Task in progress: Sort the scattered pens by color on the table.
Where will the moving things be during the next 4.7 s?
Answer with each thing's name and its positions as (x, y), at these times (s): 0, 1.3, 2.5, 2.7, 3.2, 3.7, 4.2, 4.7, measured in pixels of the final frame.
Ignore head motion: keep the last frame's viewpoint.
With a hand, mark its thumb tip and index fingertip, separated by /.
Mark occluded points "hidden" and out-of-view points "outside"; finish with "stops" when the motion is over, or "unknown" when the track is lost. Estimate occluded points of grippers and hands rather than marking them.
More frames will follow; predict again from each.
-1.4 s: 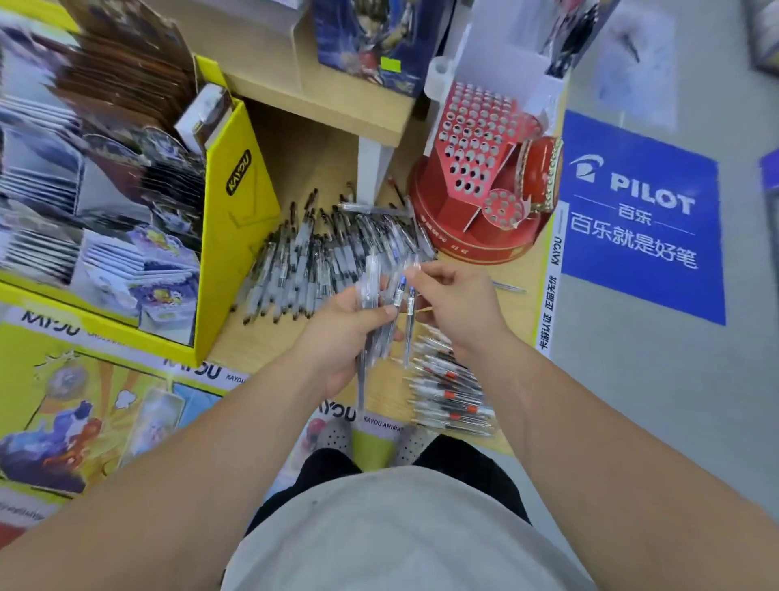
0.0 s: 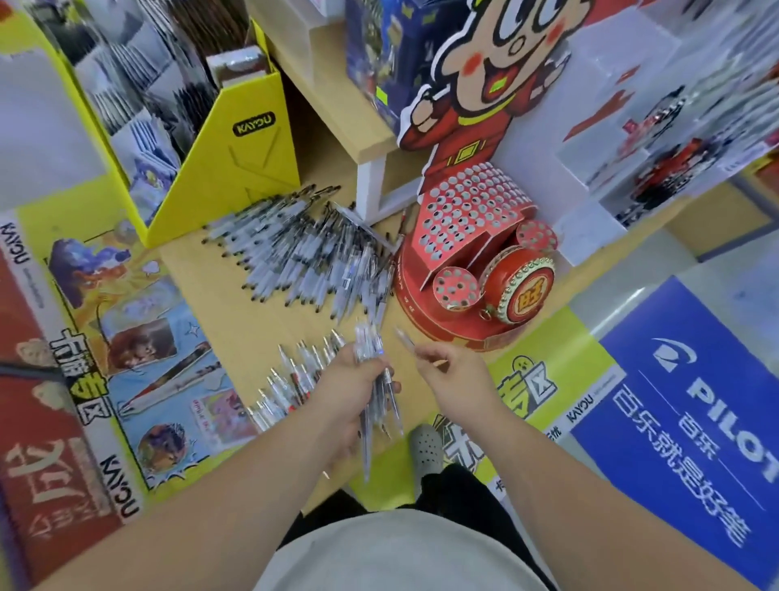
bunch of clear blue pens: (375, 388) (380, 371) (407, 355) (410, 354) (429, 347) stops
pile of black pens: (307, 253) (307, 253) (307, 253) (307, 253) (307, 253) (305, 244) (305, 242) (298, 239)
left hand: (386, 359)/(380, 353) (400, 374)/(378, 368) (400, 354)/(391, 355) (397, 352)/(387, 354) (349, 300)/(328, 286) (343, 294)/(327, 289) (326, 287)/(322, 282) (327, 285)/(313, 279)
right hand: (419, 356)/(411, 346) (430, 369)/(432, 370) (435, 365)/(425, 332) (439, 360)/(431, 336) (370, 319)/(376, 286) (354, 300)/(378, 260) (359, 298)/(372, 257) (334, 289)/(353, 249)

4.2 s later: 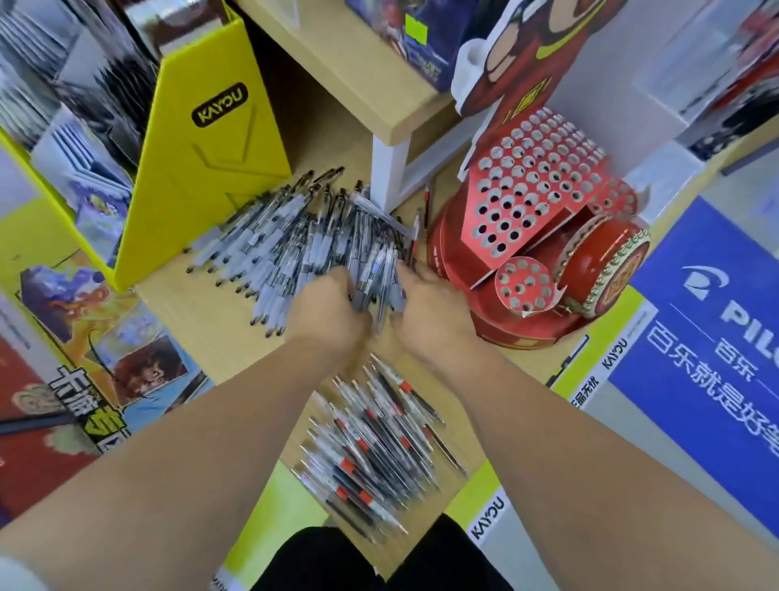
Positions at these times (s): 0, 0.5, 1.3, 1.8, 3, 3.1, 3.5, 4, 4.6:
pile of black pens: (314, 247) (305, 246) (298, 241) stops
clear blue pen: hidden hidden hidden (308, 266) (292, 260) (296, 260) (301, 311) (297, 313) (225, 308)
clear blue pen: hidden hidden hidden hidden (324, 262) (330, 271) (306, 313) (302, 315) (229, 309)
left hand: (354, 304)/(348, 300) (355, 302)/(335, 297) (338, 289)/(324, 289) (304, 262)/(317, 263) (301, 268)/(299, 288) (305, 268)/(310, 287) (306, 288)/(310, 307) (301, 289)/(311, 302) (236, 293)/(240, 309)
right hand: (396, 310)/(402, 255) (365, 307)/(378, 250) (348, 299)/(361, 248) (365, 295)/(374, 266) (319, 268)/(329, 291) (321, 277)/(327, 291) (339, 304)/(339, 275) (349, 319)/(355, 283) (334, 310)/(350, 285)

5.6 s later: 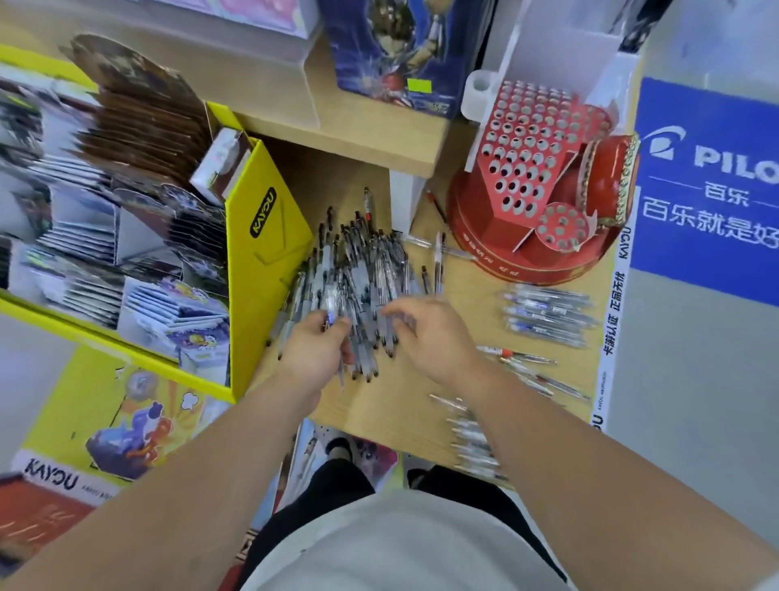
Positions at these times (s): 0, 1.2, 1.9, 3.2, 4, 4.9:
clear blue pen: (333, 327) (338, 307) (320, 322) (409, 309) (435, 346) (439, 349)
clear blue pen: (338, 327) (343, 308) (324, 321) (415, 309) (442, 348) (447, 351)
pen with red band: (438, 266) (441, 267) hidden (522, 304) (505, 355) (497, 348)
left hand: (343, 316)/(333, 317) (348, 301)/(347, 303) (332, 306)/(332, 313) (424, 304)/(421, 313) (453, 345)/(448, 351) (448, 360)/(438, 348)
right hand: (398, 322)/(381, 310) (435, 289)/(448, 305) (369, 301)/(381, 320) (546, 311)/(540, 298) (526, 378)/(528, 364) (547, 365)/(525, 358)

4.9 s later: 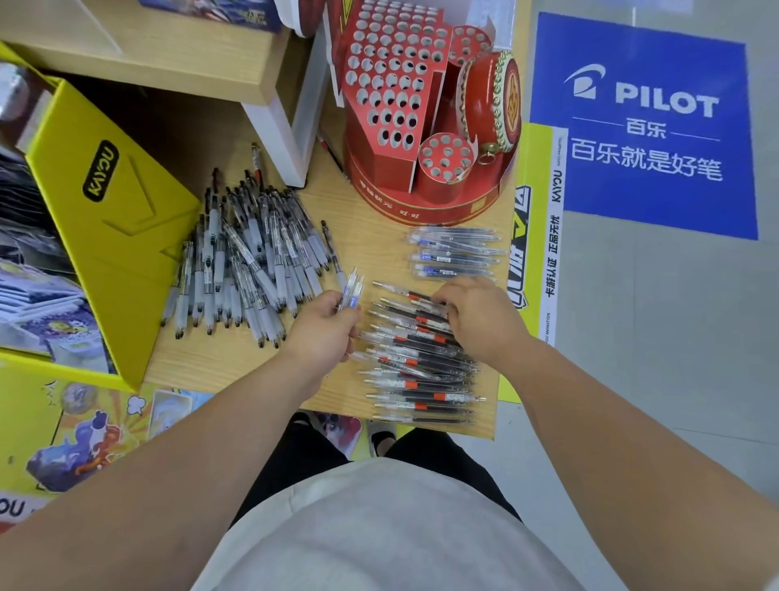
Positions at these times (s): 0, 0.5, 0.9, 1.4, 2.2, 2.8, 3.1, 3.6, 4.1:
clear blue pen: (346, 302) (351, 300) (354, 296) (418, 319) (417, 319) (430, 259) hidden hidden hidden
clear blue pen: (354, 303) (360, 301) (362, 297) (432, 334) (453, 318) (451, 270) hidden hidden hidden
left hand: (353, 311)/(347, 302) (355, 312)/(352, 311) (353, 305)/(364, 309) (410, 322)/(414, 329) (407, 320)/(411, 309) (416, 260)/(417, 249) (440, 253)/(439, 242) (435, 281)/(426, 255) (424, 265)/(412, 249)
right hand: (454, 302)/(435, 300) (452, 302)/(426, 288) (453, 291)/(435, 280) (446, 330)/(447, 326) (467, 322)/(467, 328) (478, 265)/(479, 259) (475, 264)/(480, 261) (472, 277)/(494, 269) (467, 273)/(482, 275)

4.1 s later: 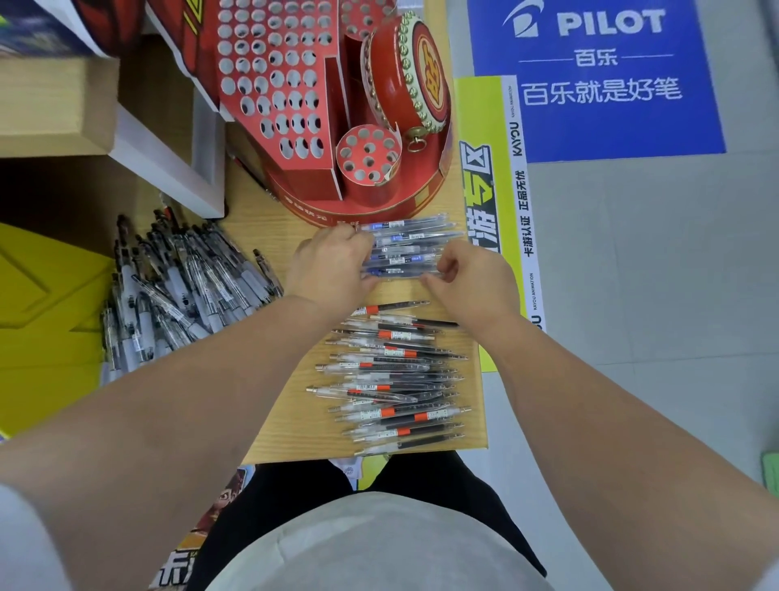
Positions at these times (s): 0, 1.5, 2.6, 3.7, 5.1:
pen with red band: (250, 173) (257, 193) (294, 238) (372, 312) hidden
pen with red band: (168, 213) (154, 193) (111, 194) (328, 399) hidden
left hand: (376, 276)/(360, 261) (168, 214)/(168, 215) (139, 208)/(114, 203) (337, 411)/(313, 389) (381, 370)/(370, 379)
right hand: (424, 275)/(441, 274) (269, 240)/(273, 234) (307, 270)/(305, 257) (421, 348)/(408, 341) (447, 256)/(442, 238)

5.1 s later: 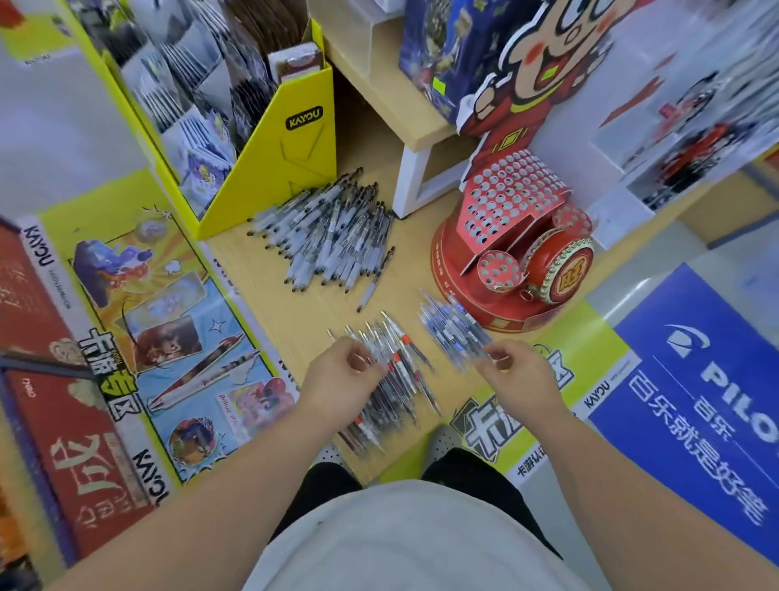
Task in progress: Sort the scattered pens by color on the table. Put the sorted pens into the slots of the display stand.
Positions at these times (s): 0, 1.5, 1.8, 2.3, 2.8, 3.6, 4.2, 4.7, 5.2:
bunch of clear blue pens: (455, 331) (453, 331) (452, 334) (451, 339) (455, 344) (472, 314) (518, 253) (589, 238) (682, 216)
left hand: (381, 358)/(371, 356) (463, 329)/(435, 333) (458, 334)/(445, 344) (464, 336)/(434, 340) (462, 346)/(458, 351) (474, 315)/(475, 311) (534, 260)/(535, 244) (619, 250)/(623, 223) (710, 224)/(720, 218)
right hand: (476, 358)/(484, 350) (476, 332)/(472, 339) (471, 335)/(469, 342) (470, 336)/(467, 341) (469, 334)/(464, 340) (486, 308)/(518, 317) (538, 251)/(537, 243) (608, 239)/(604, 231) (700, 220)/(689, 205)

